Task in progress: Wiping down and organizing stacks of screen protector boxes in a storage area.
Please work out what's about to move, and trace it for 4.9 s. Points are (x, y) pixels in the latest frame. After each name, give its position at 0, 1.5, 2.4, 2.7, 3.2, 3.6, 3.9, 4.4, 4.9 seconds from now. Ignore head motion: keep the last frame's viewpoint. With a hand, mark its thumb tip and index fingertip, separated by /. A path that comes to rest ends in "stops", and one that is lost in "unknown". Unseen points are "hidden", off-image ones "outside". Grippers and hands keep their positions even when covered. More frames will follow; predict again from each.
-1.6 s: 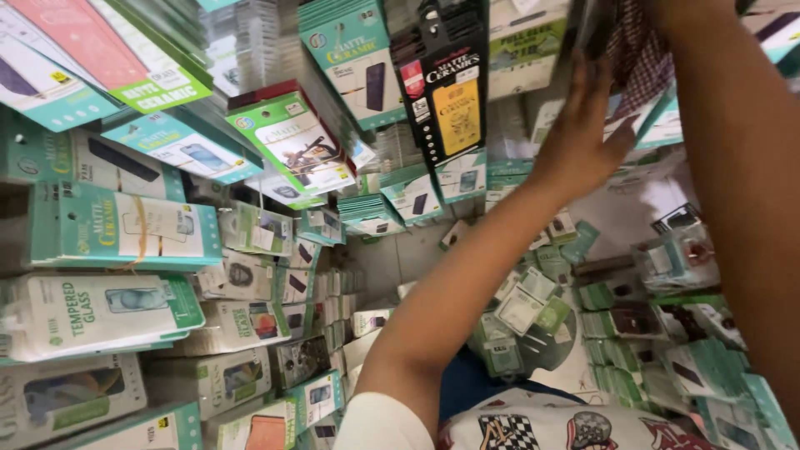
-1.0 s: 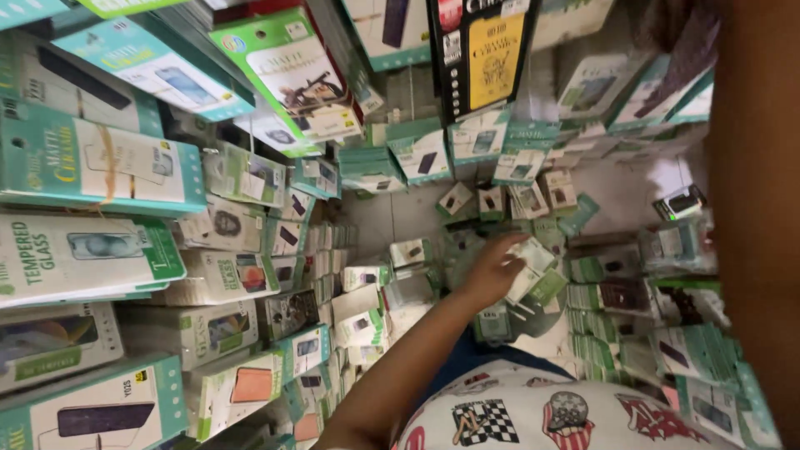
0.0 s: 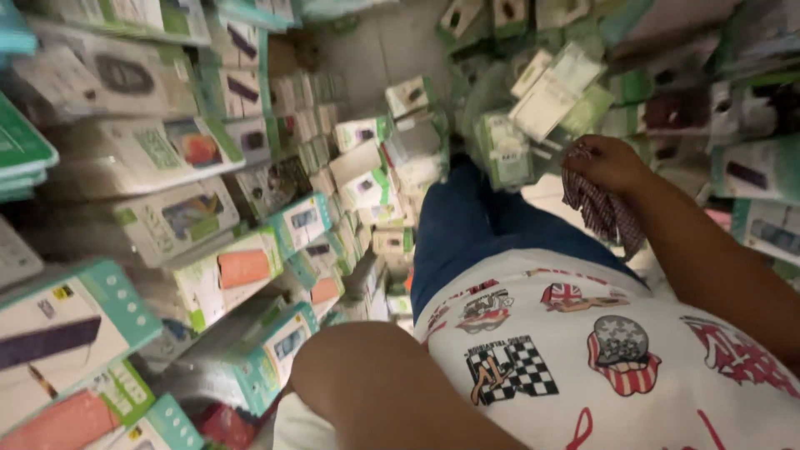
red and white checkered cloth: (600, 206) outside (593, 197) (630, 107) (549, 177) (621, 62) (647, 56) (562, 152) (645, 152)
white screen protector pack: (555, 93) (553, 203) (560, 86) (551, 124) (517, 62) (568, 111) (566, 95) (529, 16) (549, 36)
left hand: (361, 376)/(434, 391) (562, 201)/(587, 200) (550, 71)/(613, 95) (548, 95)/(592, 98) (466, 47)/(559, 79) (555, 16)/(664, 50) (568, 29)/(634, 84) outside (562, 57)/(528, 13)
right hand: (566, 164)/(571, 153) (686, 224)/(660, 207) (594, 174)/(614, 111) (622, 117)/(621, 48) (565, 189)/(544, 169) (619, 97)/(601, 52) (677, 82)/(660, 30) (575, 161)/(543, 93) (624, 84)/(647, 16)

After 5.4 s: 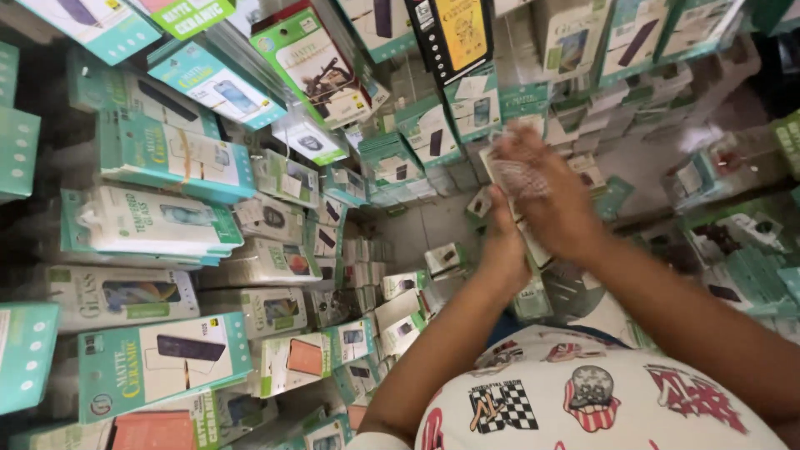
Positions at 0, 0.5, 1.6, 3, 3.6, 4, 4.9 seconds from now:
red and white checkered cloth: (519, 172) (580, 164) (648, 174) (553, 244) (551, 191) (583, 180) (579, 182)
white screen protector pack: (520, 202) (520, 210) (494, 215) (509, 188) (513, 198) (522, 200) (520, 202)
left hand: (493, 170)/(510, 179) (518, 252)/(530, 218) (492, 205)/(498, 212) (518, 210)/(520, 224) (518, 211)/(518, 210) (515, 210)/(513, 206) (516, 201)/(509, 183)
right hand: (515, 189)/(497, 158) (594, 116)/(581, 97) (727, 83)/(680, 98) (537, 186)/(534, 192) (537, 177)/(536, 146) (570, 154)/(588, 123) (570, 170)/(564, 146)

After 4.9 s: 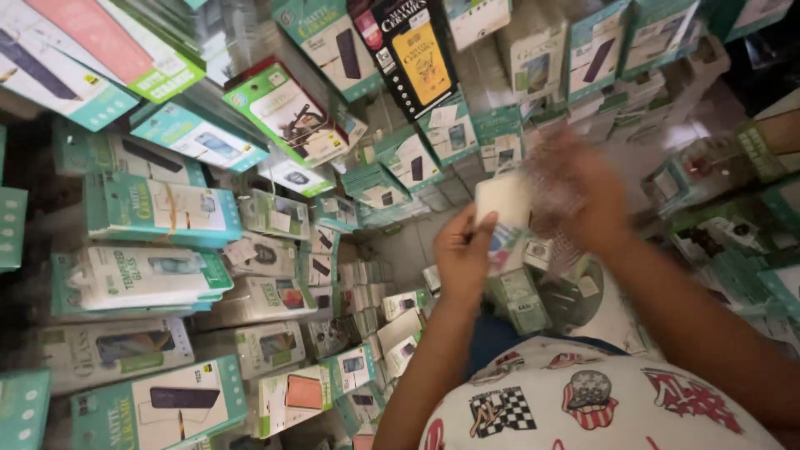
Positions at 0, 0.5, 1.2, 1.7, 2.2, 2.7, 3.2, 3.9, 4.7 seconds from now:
red and white checkered cloth: (556, 200) (567, 209) outside outside (612, 183) (613, 335) (569, 318) (568, 340) (587, 314)
white screen protector pack: (502, 222) (496, 211) outside outside hidden hidden hidden hidden hidden
stack of green screen protector packs: (521, 302) (521, 302) (521, 302) (521, 302) (521, 302) (521, 302) (524, 305) (527, 322) (553, 297)
left hand: (498, 222)/(490, 204) (495, 211)/(489, 200) (581, 2)/outside outside (525, 172)/(527, 138) (477, 285)/(471, 285) (516, 279)/(497, 284) (525, 304)/(506, 302) (530, 276)/(521, 252)
right hand: (546, 190)/(539, 166) (587, 177)/(579, 155) outside outside unknown

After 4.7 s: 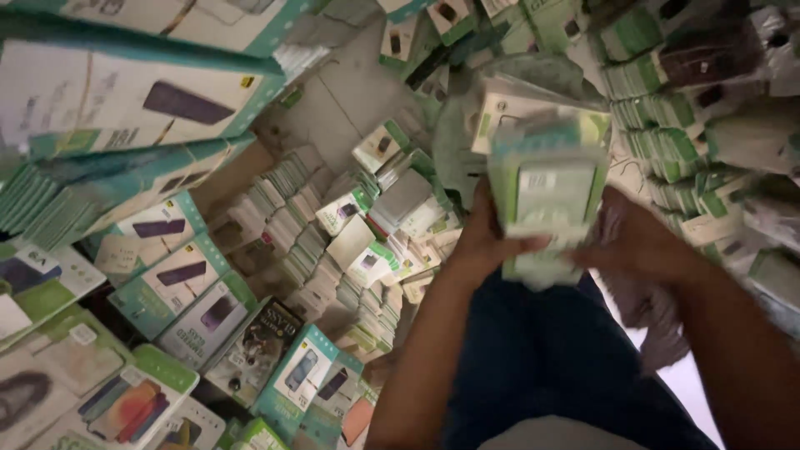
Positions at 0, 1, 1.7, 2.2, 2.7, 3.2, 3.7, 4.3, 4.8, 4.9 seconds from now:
red and white checkered cloth: (644, 294) (600, 243) (612, 241) (633, 254) (571, 285) (609, 282) (611, 299) (660, 197) (705, 224) (779, 282)
stack of green screen protector packs: (548, 206) (554, 148) (560, 143) (546, 165) (539, 147) (571, 163) (565, 176) (575, 164) (587, 179) (615, 207)
left hand: (540, 247)/(507, 175) (495, 197)/(471, 171) outside (344, 391)/(358, 389) (359, 397)/(376, 396) (343, 410)/(363, 414) (350, 418)/(370, 423) (339, 403)/(346, 403) (340, 401)/(351, 398) (344, 395)/(341, 382)
right hand: (578, 265)/(566, 197) (558, 202)/(551, 150) (556, 185)/(560, 142) (588, 187)/(603, 149) (517, 166)/(590, 87) (537, 214)/(619, 103) (545, 205)/(627, 123) (588, 163)/(610, 134) (623, 180)/(653, 131) (666, 216)/(694, 135)

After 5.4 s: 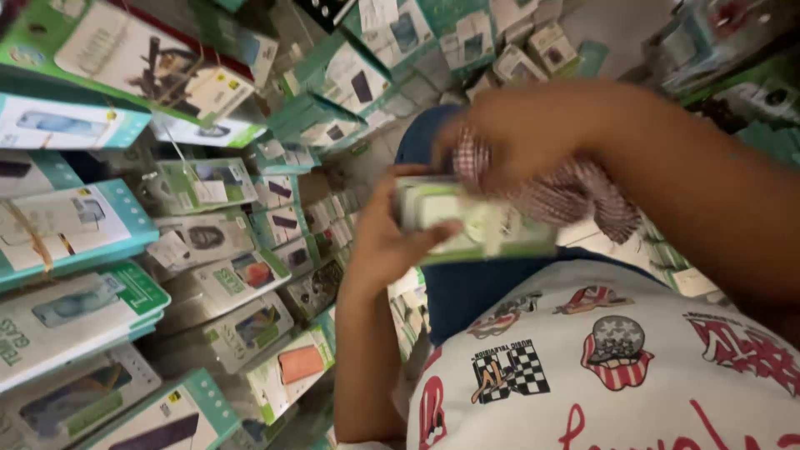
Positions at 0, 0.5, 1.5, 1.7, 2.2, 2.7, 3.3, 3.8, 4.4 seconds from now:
stack of green screen protector packs: (475, 222) (424, 182) (519, 80) (525, 111) (495, 151) (507, 134) (539, 171) (558, 202) (435, 193)
left hand: (451, 235)/(425, 175) (388, 218)/(380, 201) (494, 159)/(455, 124) (482, 190)/(479, 143) (500, 197)/(483, 153) (508, 200)/(475, 157) (524, 222)/(479, 157) (519, 249)/(504, 174) (444, 240)/(414, 192)
right hand: (490, 192)/(457, 156) (524, 135)/(537, 120) (555, 92)/(558, 42) (557, 124)/(557, 68) (521, 179)/(508, 143) (474, 168)/(472, 156) (575, 81)/(566, 76) (638, 44)/(631, 47) (597, 99)/(590, 99)

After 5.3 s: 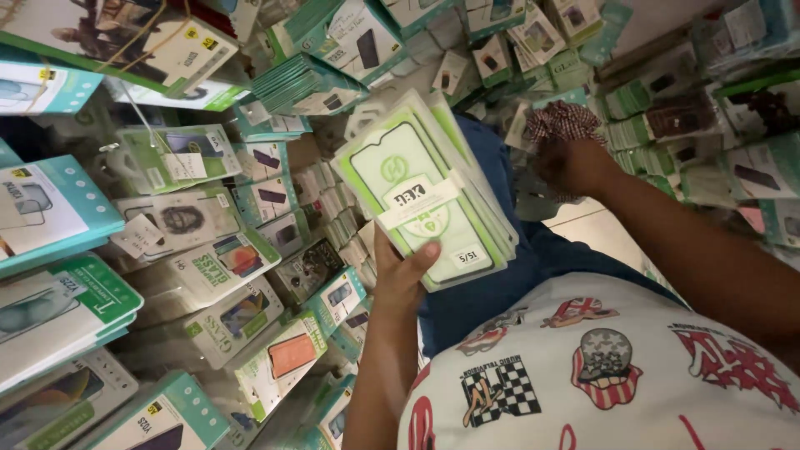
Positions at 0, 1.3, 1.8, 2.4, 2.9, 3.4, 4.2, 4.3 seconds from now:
red and white checkered cloth: (562, 131) (440, 312) (479, 289) (504, 274) (499, 260) (505, 261) (505, 269) (506, 273)
stack of green screen protector packs: (422, 198) (298, 212) (503, 224) (651, 99) (574, 145) stops
left hand: (439, 251)/(405, 201) (330, 285)/(297, 205) (462, 281)/(461, 200) (438, 205)/(452, 197) (432, 213)/(443, 207) (433, 212)/(443, 208) (433, 210)/(443, 205) (428, 208)/(445, 197)
right hand: (537, 172)/(543, 167) (482, 217)/(446, 152) (640, 182)/(540, 130) (701, 103)/(688, 98) (593, 140)/(609, 124) (595, 141)/(615, 123) (609, 134)/(643, 105) (615, 137)/(651, 98)

